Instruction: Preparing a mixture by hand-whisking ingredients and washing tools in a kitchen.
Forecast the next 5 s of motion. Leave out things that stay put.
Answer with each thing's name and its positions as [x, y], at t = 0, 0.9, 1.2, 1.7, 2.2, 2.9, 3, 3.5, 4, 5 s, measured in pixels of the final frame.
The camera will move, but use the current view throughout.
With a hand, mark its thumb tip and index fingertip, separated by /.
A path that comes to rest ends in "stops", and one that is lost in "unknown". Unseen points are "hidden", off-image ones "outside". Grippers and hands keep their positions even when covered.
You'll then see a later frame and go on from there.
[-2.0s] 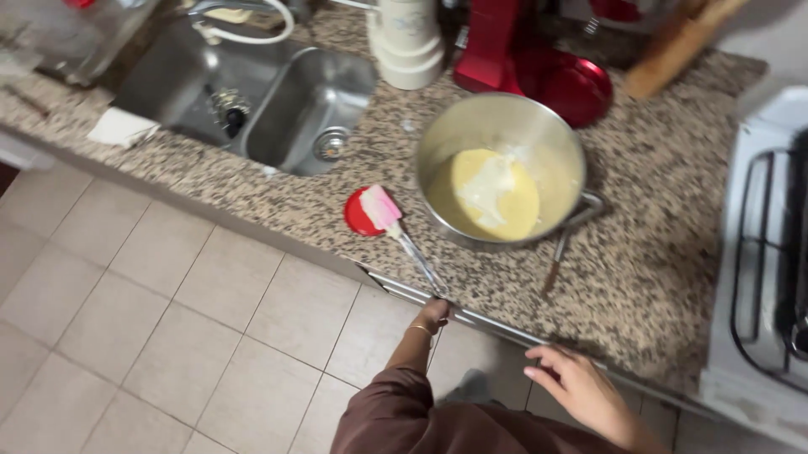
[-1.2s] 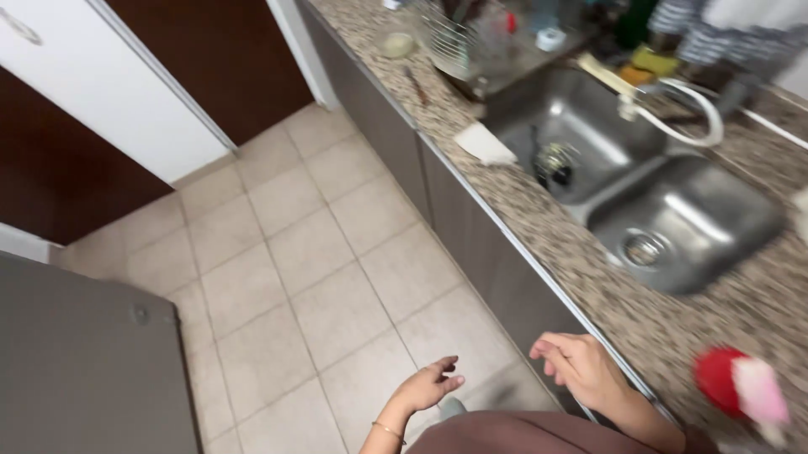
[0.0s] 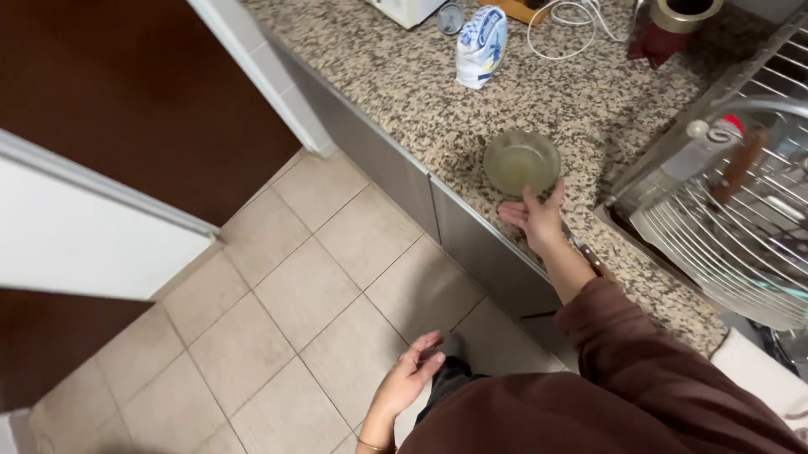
small glass bowl: [521, 164] [531, 176] [582, 151] [582, 151] hidden hidden hidden hidden hidden hidden
left hand: [441, 357]/[440, 334] [449, 316]/[454, 299] [518, 331]/[527, 315] outside outside outside outside outside outside outside
right hand: [528, 189]/[561, 179] [541, 220]/[568, 201] [600, 308]/[598, 292] outside outside outside outside unknown

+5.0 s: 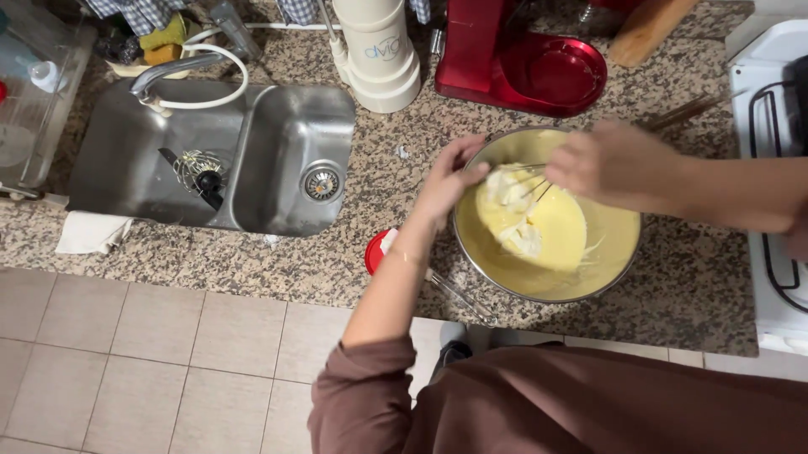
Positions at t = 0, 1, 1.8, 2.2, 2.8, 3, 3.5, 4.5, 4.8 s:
steel mixing bowl: [547, 214] [558, 222] [571, 226] [565, 225] [570, 228] [567, 225] [579, 216] [581, 214] [586, 218]
wire whisk with wooden handle: [593, 155] [584, 166] [574, 219] [543, 195] [564, 238] [591, 177] [569, 213] [593, 197] [575, 209]
left hand: [478, 165]/[474, 138] [484, 171]/[467, 136] [496, 243]/[495, 203] [475, 259]/[469, 204] [520, 305]/[472, 210] [522, 304]/[467, 210] [541, 299]/[474, 205] [549, 298]/[485, 203] [550, 301]/[484, 206]
right hand: [585, 170]/[587, 167] [568, 181]/[561, 179] [575, 217]/[579, 232] [545, 207]/[542, 205] [567, 234]/[575, 252] [596, 190]/[595, 184] [575, 216]/[586, 235] [596, 216]/[604, 222] [579, 224]/[589, 236]

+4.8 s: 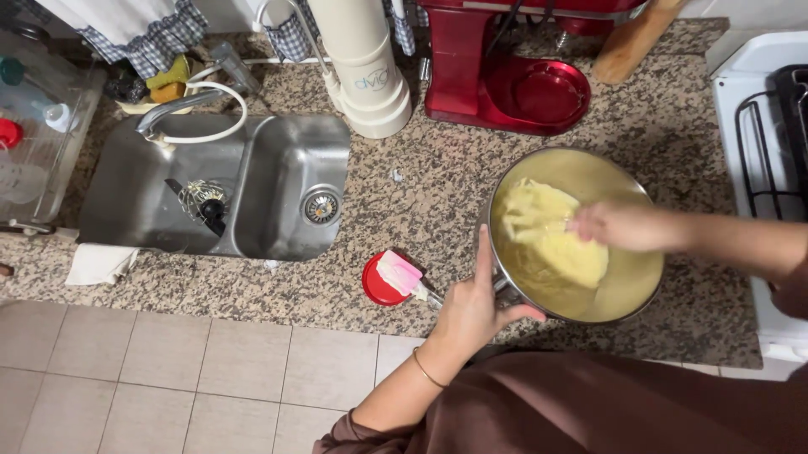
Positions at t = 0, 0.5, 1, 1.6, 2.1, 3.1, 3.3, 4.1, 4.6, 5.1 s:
steel mixing bowl: [576, 235] [573, 231] [582, 236] [575, 233] [563, 237] [551, 240] [549, 243] [548, 237] [552, 228] [559, 229]
wire whisk with wooden handle: [568, 224] [591, 221] [568, 269] [582, 209] [561, 258] [543, 239] [586, 190] [578, 206] [569, 209] [575, 202]
left hand: [542, 320]/[473, 227] [546, 318]/[474, 229] [546, 319]/[474, 228] [544, 320]/[471, 228] [518, 316]/[463, 219] [498, 310]/[456, 209] [493, 310]/[456, 209] [489, 306]/[462, 201] [505, 306]/[457, 204] [511, 304]/[460, 203]
right hand: [573, 239]/[584, 250] [595, 235]/[596, 226] [598, 268]/[603, 264] [580, 228]/[586, 229] [586, 243]/[579, 232] [570, 232]/[571, 228] [591, 233]/[595, 229] [575, 222]/[592, 222] [602, 215]/[597, 205] [580, 213]/[592, 217]

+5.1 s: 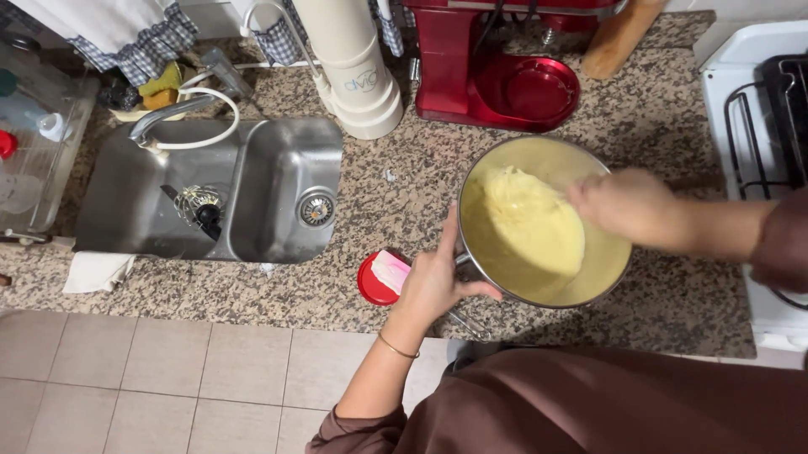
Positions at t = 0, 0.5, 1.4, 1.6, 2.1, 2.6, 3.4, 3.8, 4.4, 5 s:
wire whisk with wooden handle: [566, 197] [577, 221] [554, 254] [571, 242] [571, 205] [555, 211] [553, 221] [566, 226] [523, 184] [571, 188]
left hand: [502, 299]/[449, 200] [509, 299]/[456, 199] [513, 305]/[465, 201] [513, 306]/[465, 202] [514, 302]/[461, 200] [511, 303]/[461, 199] [515, 303]/[463, 199] [510, 300]/[458, 199] [479, 291]/[452, 193] [485, 291]/[449, 195]
right hand: [571, 208]/[583, 211] [585, 229]/[593, 219] [563, 252]/[567, 255] [576, 249]/[578, 247] [569, 228]/[570, 237] [565, 230]/[567, 237] [562, 235]/[573, 247] [574, 247]/[578, 237] [534, 202]/[532, 200] [587, 203]/[582, 195]

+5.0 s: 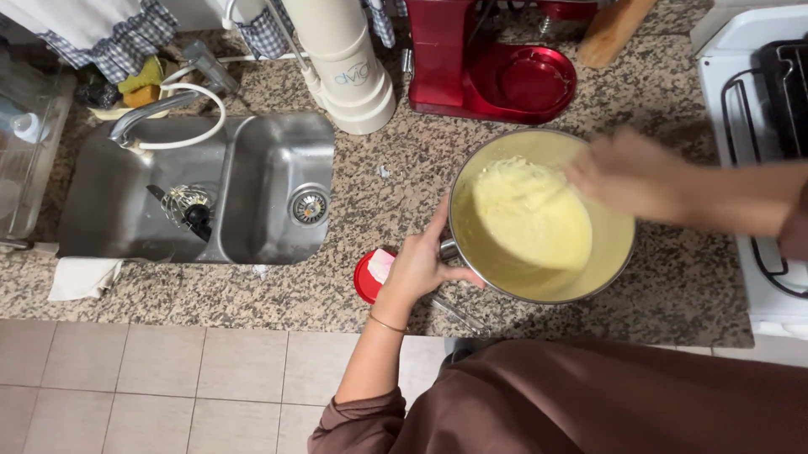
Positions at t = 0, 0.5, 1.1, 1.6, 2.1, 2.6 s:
wire whisk with wooden handle: [571, 180] [564, 257] [555, 245] [552, 173] [563, 232] [537, 207]
right hand: [588, 195]/[582, 187] [581, 241]/[587, 240] [564, 239]/[574, 237] [568, 218]/[574, 210] [566, 220]/[566, 217] [544, 221]/[544, 215]

